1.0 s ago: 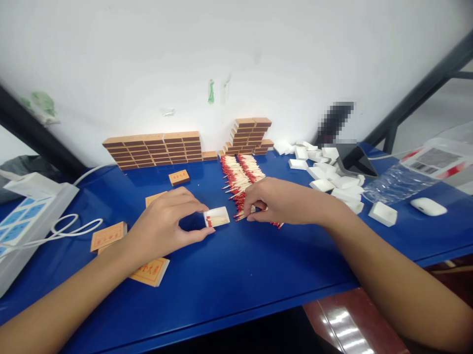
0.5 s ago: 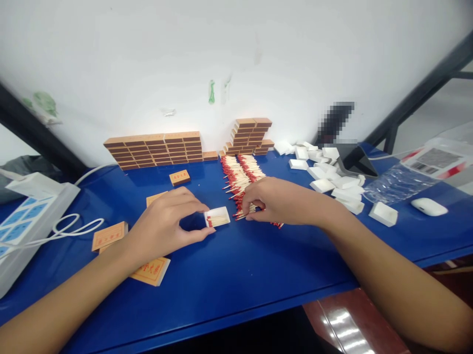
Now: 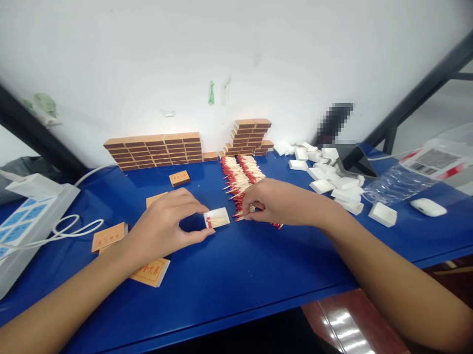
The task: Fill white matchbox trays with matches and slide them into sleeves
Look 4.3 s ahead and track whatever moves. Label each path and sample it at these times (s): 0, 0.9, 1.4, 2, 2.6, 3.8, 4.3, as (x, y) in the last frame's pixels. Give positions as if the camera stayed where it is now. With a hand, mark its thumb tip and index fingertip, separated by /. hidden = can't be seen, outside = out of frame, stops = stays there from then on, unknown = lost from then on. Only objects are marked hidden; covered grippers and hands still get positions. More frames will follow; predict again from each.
small bunch of red-tipped matches: (243, 217) (241, 220) (223, 222) hidden hidden hidden hidden
right hand: (251, 215)/(248, 220) (253, 219)/(253, 223) (227, 217)/(227, 220) (254, 214)/(252, 219) (257, 216)/(259, 223) (248, 216)/(246, 219) (254, 217)/(256, 222)

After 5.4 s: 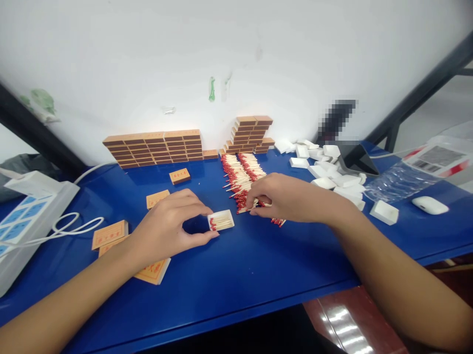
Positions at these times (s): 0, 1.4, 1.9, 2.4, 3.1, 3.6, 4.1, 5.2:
small bunch of red-tipped matches: hidden (244, 217) (245, 218) (224, 218) hidden hidden hidden hidden
right hand: (254, 210)/(251, 213) (249, 215)/(251, 216) (252, 215)/(254, 219) (232, 214)/(231, 216) (264, 208)/(264, 215) (253, 217)/(253, 221) (250, 215)/(251, 217) (253, 208)/(255, 212)

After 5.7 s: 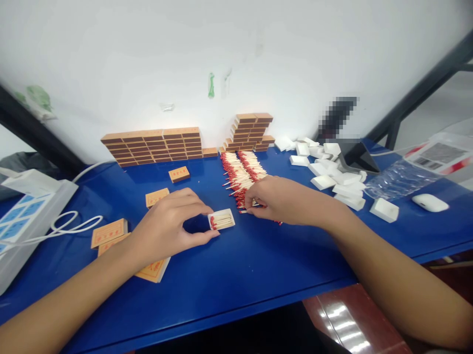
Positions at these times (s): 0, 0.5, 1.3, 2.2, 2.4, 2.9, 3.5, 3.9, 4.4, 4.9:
red-tipped match: (247, 211) (222, 216) hidden hidden hidden hidden hidden hidden hidden hidden
red-tipped match: hidden hidden hidden (245, 208) (246, 208) (234, 212) hidden hidden hidden hidden
small bunch of red-tipped matches: hidden hidden hidden hidden hidden hidden hidden (248, 205) (245, 211) (245, 215)
right hand: (254, 208)/(253, 214) (226, 214)/(225, 216) (259, 205)/(259, 212) (248, 206)/(248, 211) (248, 206)/(247, 210) (242, 210)/(242, 216) (253, 199)/(254, 205) (253, 204)/(254, 207) (250, 211)/(254, 214) (254, 213)/(252, 214)

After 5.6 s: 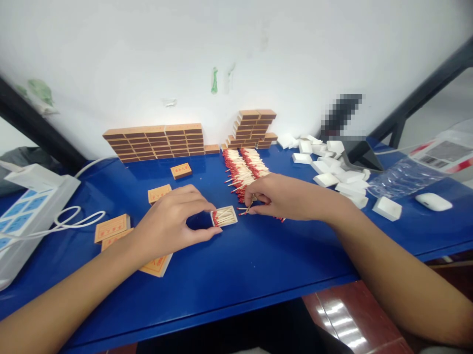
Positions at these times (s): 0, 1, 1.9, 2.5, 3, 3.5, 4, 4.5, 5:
small bunch of red-tipped matches: hidden hidden hidden (245, 208) (247, 208) (246, 211) (225, 216) hidden hidden
right hand: (252, 210)/(252, 210) (249, 209)/(252, 215) (244, 209)/(246, 213) (251, 207)/(250, 206) (254, 206)/(254, 209) (252, 209)/(253, 211) (227, 215)/(228, 217) (254, 211)/(253, 214) (257, 205)/(257, 210)

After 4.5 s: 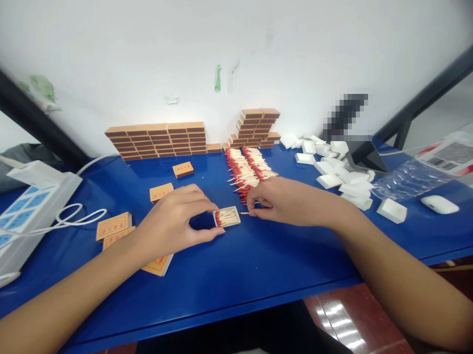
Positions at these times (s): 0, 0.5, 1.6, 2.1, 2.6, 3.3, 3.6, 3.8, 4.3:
small bunch of red-tipped matches: (248, 213) (252, 207) (250, 218) (234, 216) hidden hidden hidden hidden hidden
red-tipped match: hidden hidden hidden hidden hidden (252, 201) (251, 202) (248, 205) (228, 216)
right hand: (257, 211)/(255, 214) (260, 205)/(259, 210) (254, 217)/(260, 222) (240, 216)/(242, 219) (257, 192)/(256, 195) (256, 199)/(255, 205) (254, 200)/(254, 207) (254, 202)/(257, 208) (231, 215)/(231, 217)

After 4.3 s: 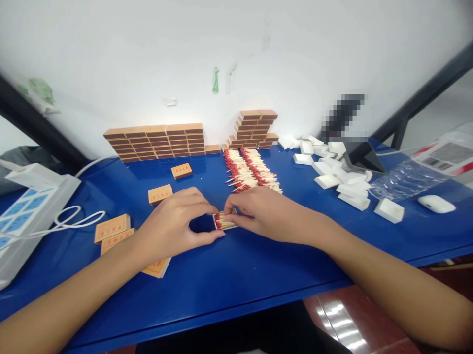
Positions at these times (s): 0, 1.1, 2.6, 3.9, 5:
red-tipped match: hidden hidden (250, 204) (231, 219) hidden
left hand: (223, 230)/(219, 218) (222, 231)/(220, 218) (223, 232)/(220, 218) (223, 231)/(219, 220) (218, 215)/(220, 216)
right hand: (229, 216)/(230, 218) (248, 206)/(249, 209) (253, 204)/(259, 208) (241, 220)/(240, 222) (237, 213)/(242, 214)

